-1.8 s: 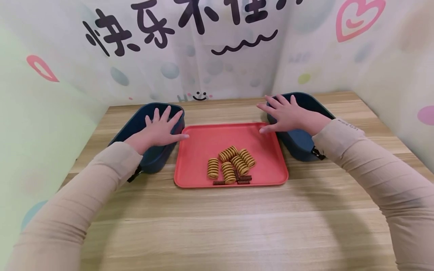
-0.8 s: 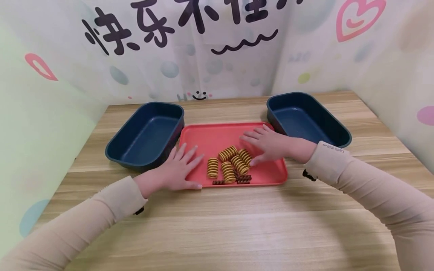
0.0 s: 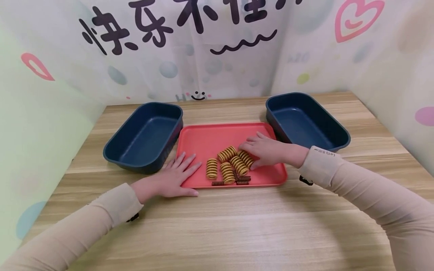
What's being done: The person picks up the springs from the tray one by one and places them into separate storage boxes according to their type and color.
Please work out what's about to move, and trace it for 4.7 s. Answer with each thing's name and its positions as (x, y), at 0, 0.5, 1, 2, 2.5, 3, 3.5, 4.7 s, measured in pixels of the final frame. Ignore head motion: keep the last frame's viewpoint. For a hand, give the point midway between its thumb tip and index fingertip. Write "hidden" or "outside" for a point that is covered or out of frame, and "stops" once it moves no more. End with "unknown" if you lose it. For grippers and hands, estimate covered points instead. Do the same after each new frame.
large yellow coil spring: (245, 158) (246, 159) (251, 158) (266, 128) (280, 107) (290, 107) (290, 110) (287, 118)
right hand: (244, 160) (244, 161) (248, 159) (262, 130) (276, 110) (284, 109) (286, 112) (284, 119)

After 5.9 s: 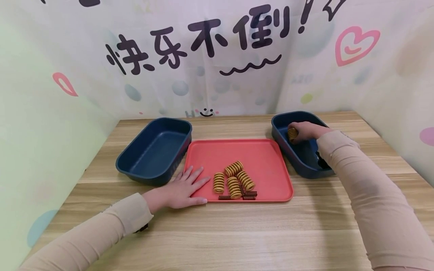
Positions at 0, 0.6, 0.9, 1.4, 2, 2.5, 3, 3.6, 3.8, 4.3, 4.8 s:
large yellow coil spring: (292, 134) (282, 132) stops
large yellow coil spring: (245, 181) (245, 181) (245, 181) (245, 181) (245, 181) (245, 181) (245, 181) (245, 180) (246, 180) (251, 178) (258, 170)
right hand: (289, 135) (285, 123) (271, 122) (256, 142) (248, 171) (246, 180) (243, 182) (243, 180) (244, 181) (249, 179) (255, 172)

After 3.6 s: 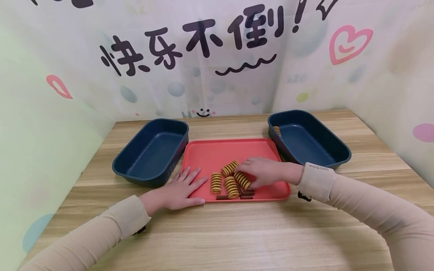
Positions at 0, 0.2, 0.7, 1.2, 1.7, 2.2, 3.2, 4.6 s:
large yellow coil spring: (242, 180) (243, 180) (248, 178) (255, 170) (264, 153) (275, 136) (291, 130) (289, 140)
right hand: (240, 180) (241, 180) (246, 179) (252, 172) (262, 156) (274, 137) (289, 132) (288, 141)

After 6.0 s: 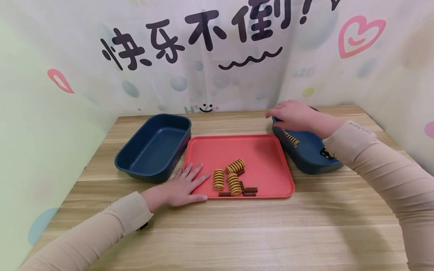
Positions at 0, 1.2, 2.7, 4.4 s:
large yellow coil spring: (235, 166) (234, 167) (242, 164) (264, 137)
right hand: (270, 123) (231, 168) (239, 166) (261, 141)

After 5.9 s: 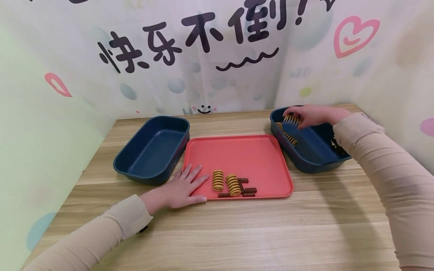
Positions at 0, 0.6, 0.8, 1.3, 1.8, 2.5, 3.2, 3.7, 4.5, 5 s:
large yellow coil spring: (292, 120) (294, 127) (294, 130) (294, 135) stops
large yellow coil spring: (233, 185) (233, 185) (233, 185) (233, 185) (233, 185) (233, 185) (233, 185) (233, 184) (235, 183) (236, 176)
right hand: (290, 123) (291, 129) (292, 132) (292, 136) (288, 125) (245, 148) (233, 177) (230, 184) (232, 185) (234, 176)

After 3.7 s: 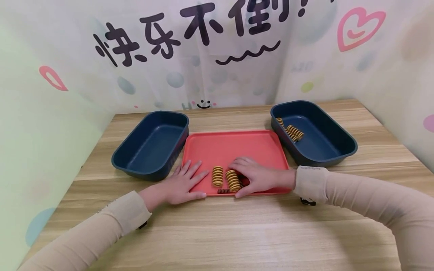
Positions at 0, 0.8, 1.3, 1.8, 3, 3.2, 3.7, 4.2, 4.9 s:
large yellow coil spring: (233, 181) (234, 180) (236, 173) (244, 149) (279, 115) (287, 110) (297, 102) (304, 93) (297, 94)
right hand: (230, 181) (231, 182) (234, 173) (242, 151) (276, 116) (284, 110) (295, 102) (301, 94) (295, 96)

